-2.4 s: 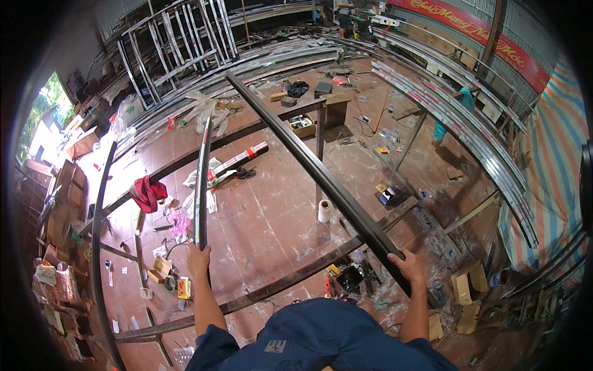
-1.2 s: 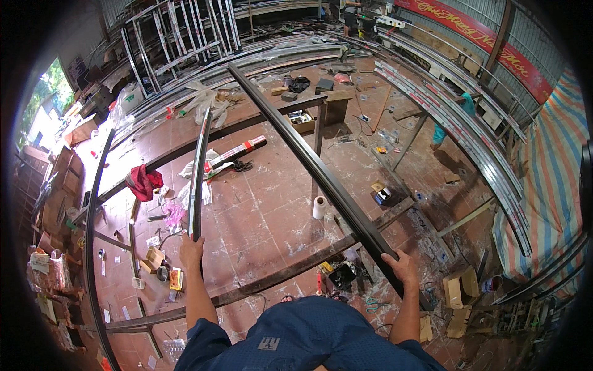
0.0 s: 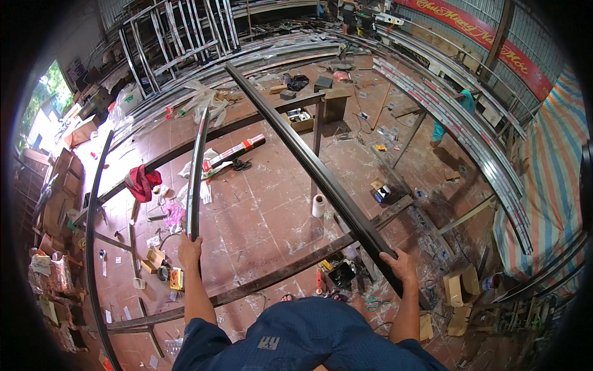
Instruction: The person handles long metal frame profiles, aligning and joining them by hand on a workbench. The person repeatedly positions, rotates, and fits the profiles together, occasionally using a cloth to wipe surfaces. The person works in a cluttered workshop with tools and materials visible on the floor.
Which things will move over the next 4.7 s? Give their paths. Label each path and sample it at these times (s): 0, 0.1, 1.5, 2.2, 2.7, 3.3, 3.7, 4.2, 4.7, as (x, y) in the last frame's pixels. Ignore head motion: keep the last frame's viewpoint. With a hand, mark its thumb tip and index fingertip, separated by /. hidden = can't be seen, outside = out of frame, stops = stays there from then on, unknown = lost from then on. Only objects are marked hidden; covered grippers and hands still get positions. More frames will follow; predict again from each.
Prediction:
long dark metal frame profile: (321, 176) (320, 176) (324, 178) (335, 192) (335, 192) (333, 188) (305, 162) (308, 157) (293, 155)
shorter metal profile with white label film: (193, 192) (193, 192) (194, 193) (192, 194) (190, 191) (197, 187) (197, 198) (197, 211) (184, 212)
left hand: (200, 239)/(182, 233) (200, 239)/(182, 233) (200, 239)/(184, 234) (198, 238)/(183, 232) (197, 236)/(183, 230) (199, 231)/(197, 231) (206, 235)/(202, 232) (211, 233)/(202, 230) (202, 235)/(192, 233)
right hand: (383, 254)/(392, 250) (382, 254)/(392, 249) (382, 254)/(392, 250) (380, 255)/(388, 251) (379, 254)/(387, 255) (380, 254)/(395, 257) (376, 258)/(387, 262) (375, 260)/(397, 256) (373, 259)/(389, 255)

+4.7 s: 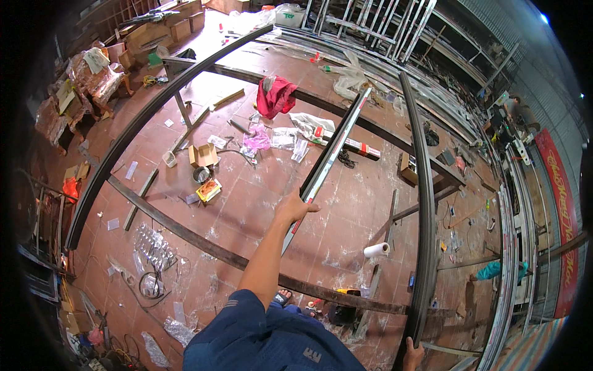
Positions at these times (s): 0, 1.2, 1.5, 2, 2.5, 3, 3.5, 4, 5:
long dark metal frame profile: (426, 215) (430, 218) (431, 221) (432, 220) (432, 222) (431, 222) (430, 223) (429, 221) (415, 242)
shorter metal profile with white label film: (318, 173) (322, 174) (317, 169) (328, 177) (334, 175) (331, 176) (331, 178) (329, 181) (366, 197)
left hand: (319, 210)/(303, 195) (321, 210)/(308, 191) (314, 205)/(302, 186) (323, 211)/(310, 193) (323, 212)/(312, 193) (323, 210)/(313, 191) (322, 211)/(313, 195) (323, 210)/(310, 197) (340, 212)/(341, 186)
right hand: (408, 336)/(414, 340) (408, 339)/(416, 345) (408, 339)/(418, 345) (406, 339)/(417, 346) (408, 340)/(415, 346) (408, 339)/(413, 344) (407, 339)/(412, 345) (400, 339)/(413, 346) (374, 345)/(400, 332)

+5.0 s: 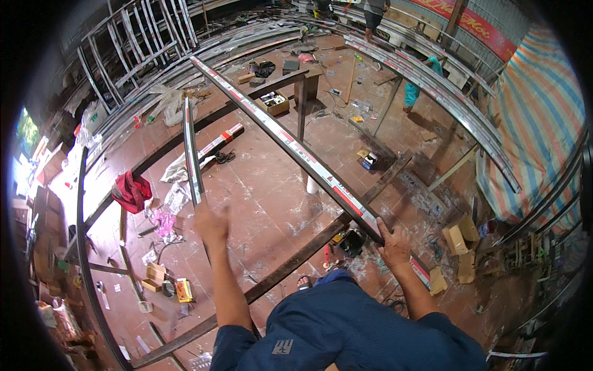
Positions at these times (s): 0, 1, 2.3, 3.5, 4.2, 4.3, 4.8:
shorter metal profile with white label film: (196, 190) (196, 190) (203, 221) (210, 244) (207, 227) (207, 228) (207, 234)
left hand: (228, 210)/(207, 196) (325, 192)/(329, 173) (225, 263)/(204, 257) (207, 269)/(233, 259) (212, 270)/(219, 259) (208, 269)/(219, 256) (199, 272)/(223, 253)
right hand: (378, 247)/(379, 218) (374, 241)/(380, 212) (378, 237)/(381, 207) (252, 283)/(233, 274) (252, 285)/(235, 279) (251, 287)/(234, 281) (348, 209)/(357, 188)

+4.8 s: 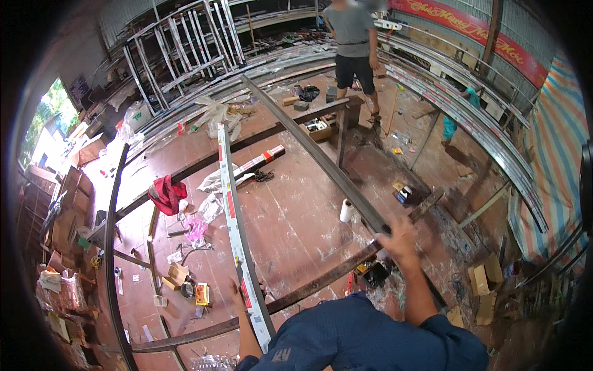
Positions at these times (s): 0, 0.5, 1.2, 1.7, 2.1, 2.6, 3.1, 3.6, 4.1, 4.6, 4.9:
long dark metal frame profile: (341, 180) (357, 198) (345, 184) (344, 183) (344, 183) (344, 183) (363, 219) (387, 192) (389, 207) (400, 216) (403, 218)
shorter metal profile with white label film: (238, 247) (233, 241) (235, 233) (244, 242) (246, 240) (318, 240) (340, 289) (358, 327) (365, 343) (377, 345) (412, 328)
left hand: (224, 279)/(251, 266) (219, 278)/(247, 265) (220, 280)/(247, 265) (245, 306)/(256, 299) (272, 357)/(259, 339) (314, 331)/(301, 306) outside/(301, 361) outside outside outside outside
right hand: (376, 243)/(387, 222) (401, 267)/(411, 244) (387, 257)/(386, 230) (315, 249)/(319, 229) (250, 218)/(261, 212) (308, 266)/(309, 260) (415, 318)/(428, 288) (459, 258)/(445, 261) (461, 269)/(451, 264) (463, 279)/(456, 270) (466, 276)/(457, 271)

